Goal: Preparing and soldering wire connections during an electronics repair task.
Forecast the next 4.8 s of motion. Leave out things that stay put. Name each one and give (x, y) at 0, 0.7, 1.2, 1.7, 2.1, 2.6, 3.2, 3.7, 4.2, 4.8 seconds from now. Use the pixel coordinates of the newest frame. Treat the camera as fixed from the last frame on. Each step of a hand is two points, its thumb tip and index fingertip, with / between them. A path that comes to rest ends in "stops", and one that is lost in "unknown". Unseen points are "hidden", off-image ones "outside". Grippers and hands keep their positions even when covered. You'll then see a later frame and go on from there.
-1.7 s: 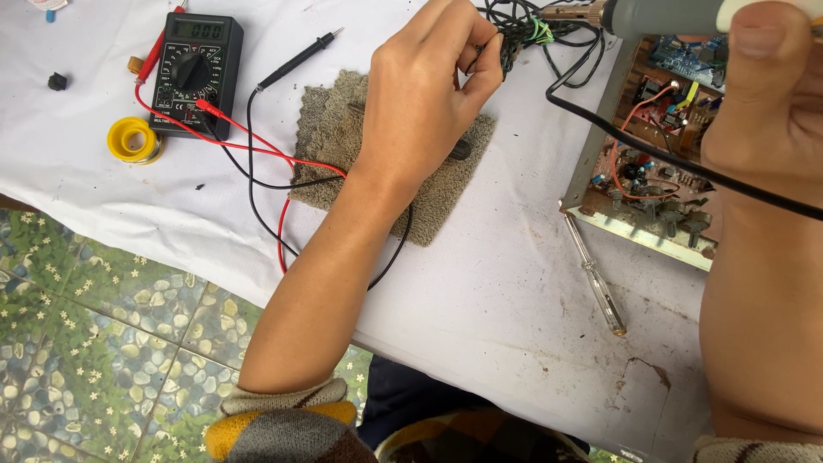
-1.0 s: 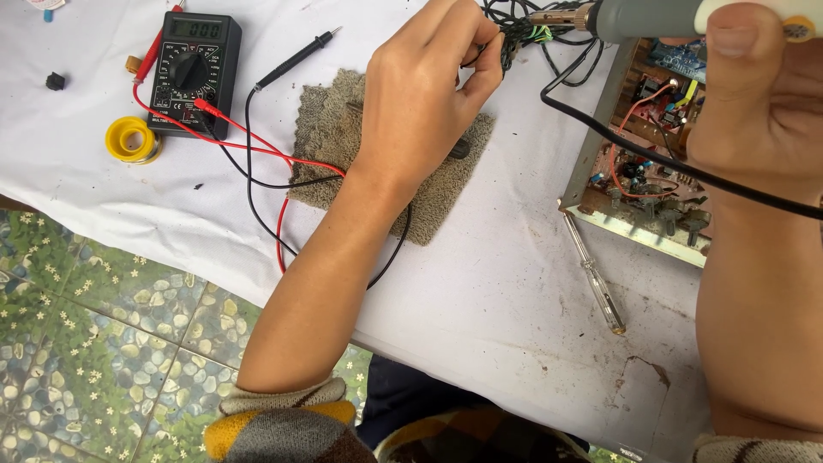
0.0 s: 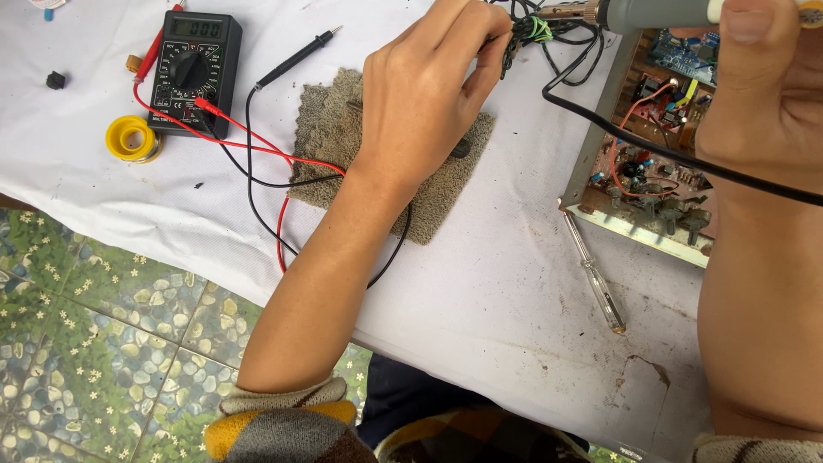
left hand: (465, 38)/(490, 51) (474, 31)/(495, 50) (460, 39)/(505, 46) (497, 22)/(500, 43) (501, 25)/(493, 43) (496, 23)/(480, 48) (501, 27)/(487, 49) (501, 28)/(482, 55) (501, 26)/(488, 49) (498, 28)/(487, 40)
right hand: (739, 11)/(698, 8) (750, 20)/outside (750, 13)/outside (758, 13)/outside (756, 12)/(708, 1) (746, 9)/(701, 9) (742, 18)/(694, 13) (740, 22)/(690, 22) (750, 18)/(704, 8) (763, 16)/(706, 8)

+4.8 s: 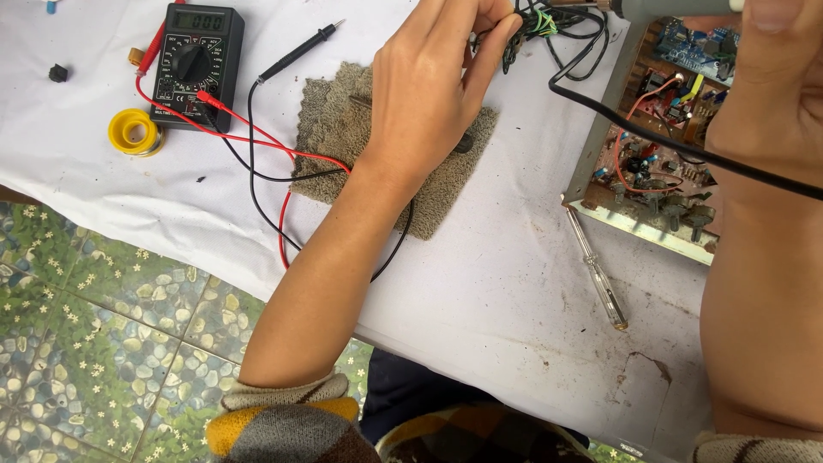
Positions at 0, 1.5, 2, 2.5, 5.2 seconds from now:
left hand: (503, 20)/(492, 32) (502, 24)/(494, 39) (503, 23)/(490, 44) (507, 21)/(488, 42) (445, 3)/(413, 22)

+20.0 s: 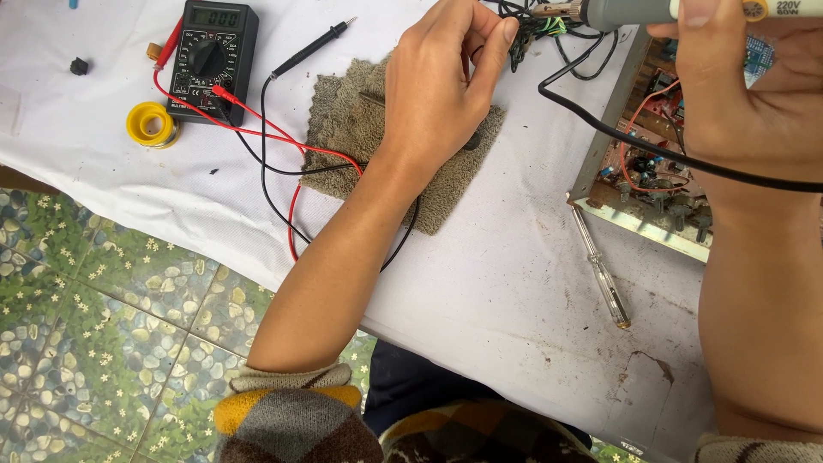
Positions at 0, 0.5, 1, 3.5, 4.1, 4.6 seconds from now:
grey and white soldering iron: (658, 10) (659, 10) (660, 9) (680, 1) stops
left hand: (506, 25)/(486, 54) (507, 25)/(487, 53) (506, 24)/(486, 53) (501, 18)/(498, 16) stops

